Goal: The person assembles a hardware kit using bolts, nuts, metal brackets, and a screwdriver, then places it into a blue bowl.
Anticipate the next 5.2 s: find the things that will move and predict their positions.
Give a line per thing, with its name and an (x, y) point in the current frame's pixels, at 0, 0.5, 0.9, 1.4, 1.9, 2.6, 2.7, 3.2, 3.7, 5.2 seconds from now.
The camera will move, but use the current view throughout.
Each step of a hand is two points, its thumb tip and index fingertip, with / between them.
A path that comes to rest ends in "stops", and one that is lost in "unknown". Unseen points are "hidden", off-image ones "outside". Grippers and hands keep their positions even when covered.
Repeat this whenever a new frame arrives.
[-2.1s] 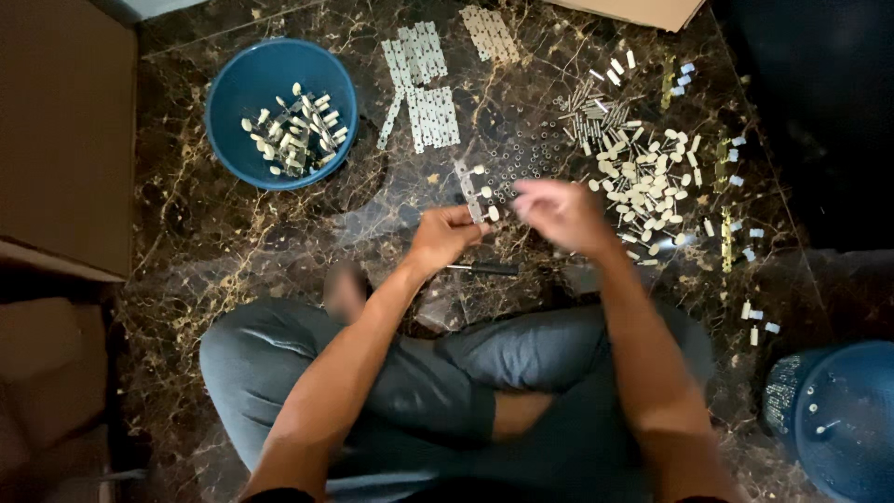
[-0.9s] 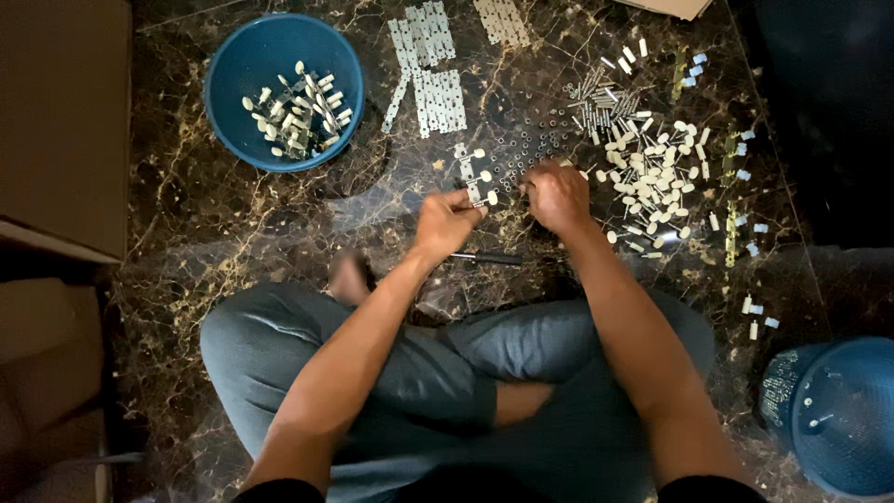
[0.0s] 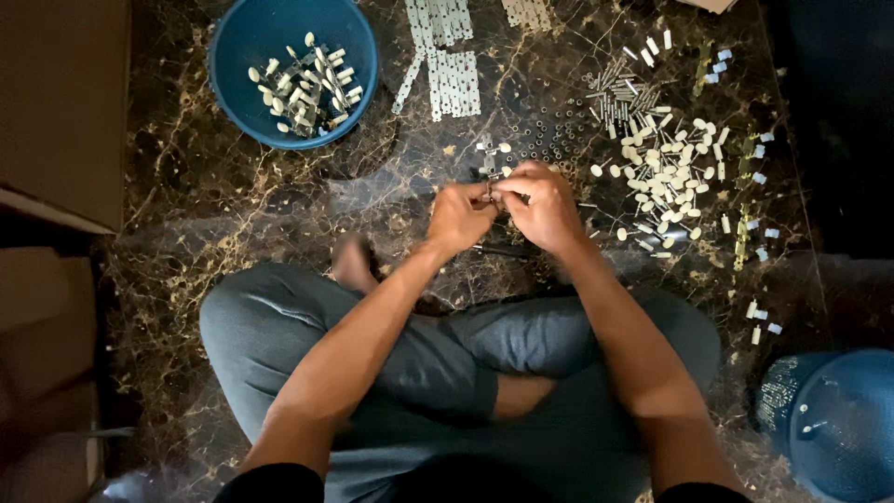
metal bracket with three cream knobs: (490, 169) (490, 169) (490, 168) (488, 161) (482, 154) (485, 146) (488, 148) (484, 151) (488, 147) (482, 135)
black-handled screwdriver: (506, 250) (506, 250) (506, 250) (506, 250) (487, 251) (527, 168) (523, 172) (521, 173) (511, 179) (477, 182)
left hand: (497, 207)/(504, 191) (498, 207)/(503, 190) (500, 206)/(503, 187) (493, 204)/(493, 187) (488, 193)/(487, 177) (498, 188)/(495, 170) (495, 185)/(494, 166) (499, 193)/(503, 185) (497, 188)/(500, 170) (493, 178)/(491, 164)
right hand: (502, 189)/(495, 189) (504, 193)/(496, 192) (507, 190)/(499, 187) (546, 199)/(541, 193) (491, 252)/(466, 230) (562, 164)/(536, 172) (552, 161)/(530, 171) (544, 160)/(525, 159) (523, 175)/(520, 181) (514, 169)/(517, 169)

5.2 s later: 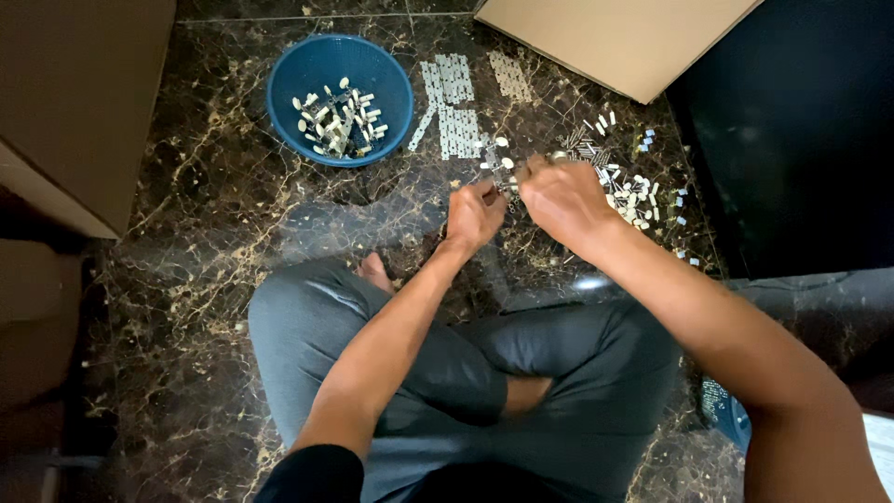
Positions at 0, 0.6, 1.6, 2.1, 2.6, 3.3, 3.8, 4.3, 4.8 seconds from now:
black-handled screwdriver: (522, 186) (526, 186) (524, 186) (529, 186) (526, 185) (532, 191) (531, 189) (534, 192) (539, 195)
right hand: (534, 187)/(534, 188) (534, 183)/(534, 185) (531, 186)/(532, 184) (538, 185)/(538, 194) (534, 186)/(528, 185) (542, 199)/(545, 208) (535, 194)/(543, 206) (531, 194)/(529, 197) (531, 198)/(519, 192)

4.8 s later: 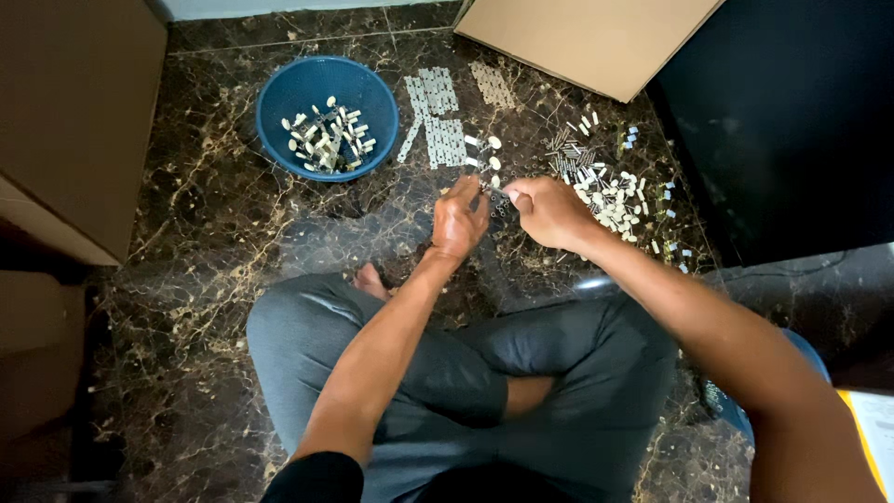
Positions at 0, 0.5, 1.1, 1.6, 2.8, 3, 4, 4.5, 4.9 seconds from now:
metal bracket with three cream knobs: (483, 165) (464, 159) (478, 168) (512, 184) (338, 142) (336, 146) hidden hidden hidden
black-handled screwdriver: (521, 197) (524, 201) (472, 284) (469, 277) stops
flat perforated metal bracket: (409, 138) (409, 138) (409, 138) (409, 138) (409, 138) (409, 138) (409, 138) (405, 140) (434, 188)
left hand: (486, 198)/(483, 182) (482, 189)/(474, 173) (487, 188)/(488, 173) (512, 206)/(517, 195) (360, 134)/(335, 152) (381, 152)/(355, 149) (390, 166)/(388, 157) (412, 148)/(402, 155) (398, 166)/(384, 171)
right hand: (512, 201)/(501, 195) (528, 215)/(514, 202) (479, 276)/(482, 262) (519, 205)/(518, 194) (349, 152)/(357, 160) (339, 152)/(349, 159) (414, 175)/(419, 178) (395, 147)/(395, 155) (415, 177)/(413, 184)

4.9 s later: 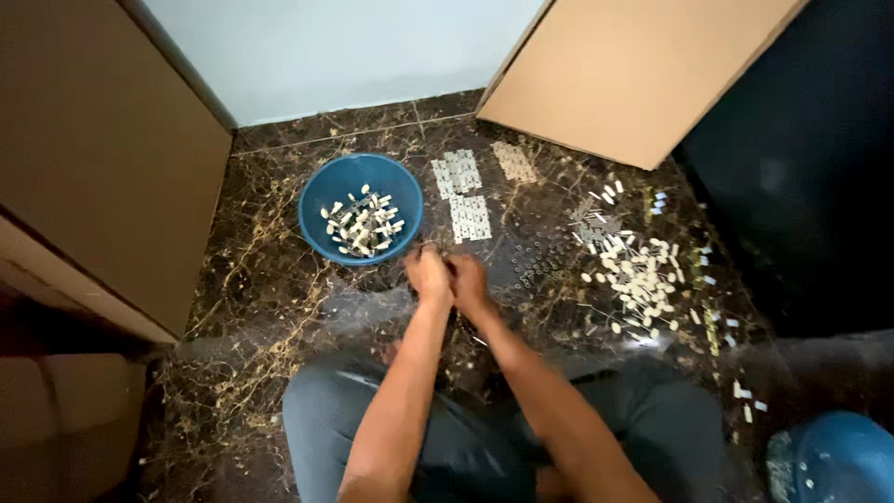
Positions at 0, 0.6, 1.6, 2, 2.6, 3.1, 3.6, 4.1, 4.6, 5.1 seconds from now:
flat perforated metal bracket: (466, 267) (518, 352) (522, 335) (535, 305) (539, 275) (523, 273) (523, 275) (529, 269) (541, 261) (554, 284)
left hand: (432, 247)/(420, 250) (520, 343)/(523, 336) (534, 324)/(537, 314) (549, 289)/(551, 286) (548, 291)/(549, 261) (528, 274)/(530, 268) (528, 281)/(532, 275) (535, 279)/(539, 269) (548, 268)/(553, 263) (555, 286)/(559, 279)
right hand: (448, 257)/(446, 263) (521, 400)/(517, 386) (583, 475)/(577, 448) (694, 370)/(683, 362) (606, 275)/(605, 265) (665, 266)/(659, 258) (628, 269)/(627, 262) (601, 274)/(604, 268) (633, 267)/(639, 264) (632, 257)/(626, 247)

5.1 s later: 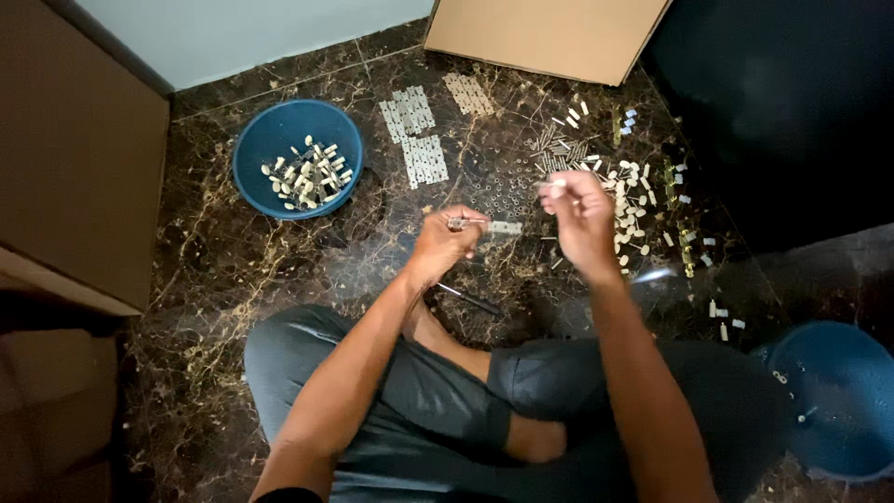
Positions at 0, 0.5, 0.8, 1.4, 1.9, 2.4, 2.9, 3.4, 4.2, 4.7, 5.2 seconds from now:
flat perforated metal bracket: (486, 226) (476, 227) (483, 221) (488, 227) (480, 235) (478, 235) (476, 233) (475, 234) (477, 236) (469, 230) (468, 230)
bolt with cream knob: (555, 184) (519, 226) (518, 226) (504, 229) (499, 235) (494, 238) (488, 241) (488, 243) (490, 242) (480, 235) (479, 234)
left hand: (484, 228)/(488, 221) (481, 214)/(488, 229) (487, 224)/(494, 230) (492, 231)/(498, 236) (480, 227)/(490, 255) (479, 230)/(480, 260) (476, 229)/(478, 258) (476, 231)/(481, 257) (474, 235)/(479, 261) (466, 226)/(471, 259) (468, 225)/(474, 254)
right hand: (557, 187)/(551, 178) (521, 235)/(516, 220) (524, 227)/(521, 217) (509, 231)/(506, 224) (505, 238)/(500, 233) (501, 242)/(496, 234) (493, 246)/(491, 246) (491, 245)/(496, 241) (495, 241)/(491, 255) (500, 237)/(480, 270) (635, 212)/(633, 211)

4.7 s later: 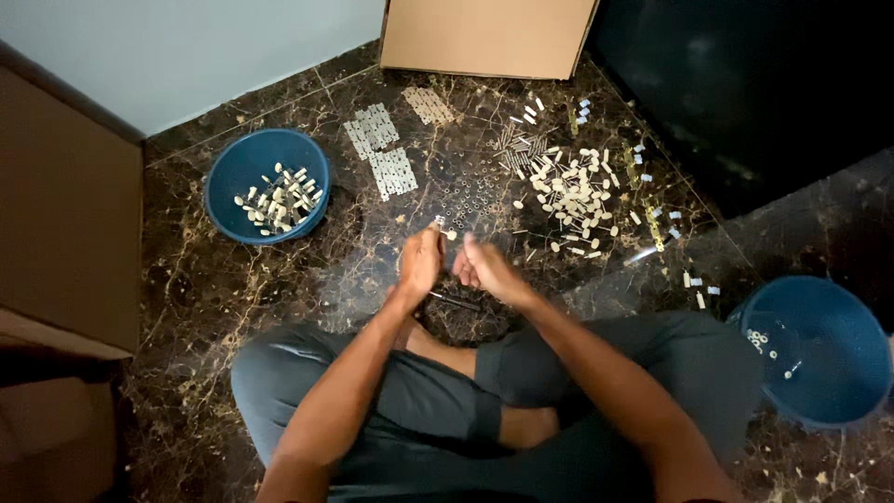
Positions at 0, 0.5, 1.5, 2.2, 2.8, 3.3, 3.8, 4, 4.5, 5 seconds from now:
flat perforated metal bracket: (437, 232) (437, 232) (450, 228) (465, 228) (468, 237) (468, 239) (463, 251) (454, 267) (448, 273) (446, 270)
bolt with cream knob: (448, 235) (448, 234) (461, 227) (475, 237) (480, 243) (480, 246) (472, 253) (472, 253) (467, 262) (464, 261)
left hand: (434, 228)/(443, 259) (436, 227)/(446, 254) (450, 231)/(457, 230) (461, 233)/(463, 231) (468, 241)/(470, 242) (464, 246)/(470, 233) (467, 257)/(475, 240) (469, 258)/(475, 238) (463, 266)/(472, 262) (451, 267)/(463, 266)
right hand: (469, 235)/(455, 270) (596, 195)/(595, 195) (595, 259)/(600, 254) (501, 231)/(503, 221) (480, 235)/(474, 228) (478, 238)/(470, 223) (474, 241)/(457, 228) (473, 244)/(457, 233) (471, 255)/(456, 243) (498, 236)/(491, 213)

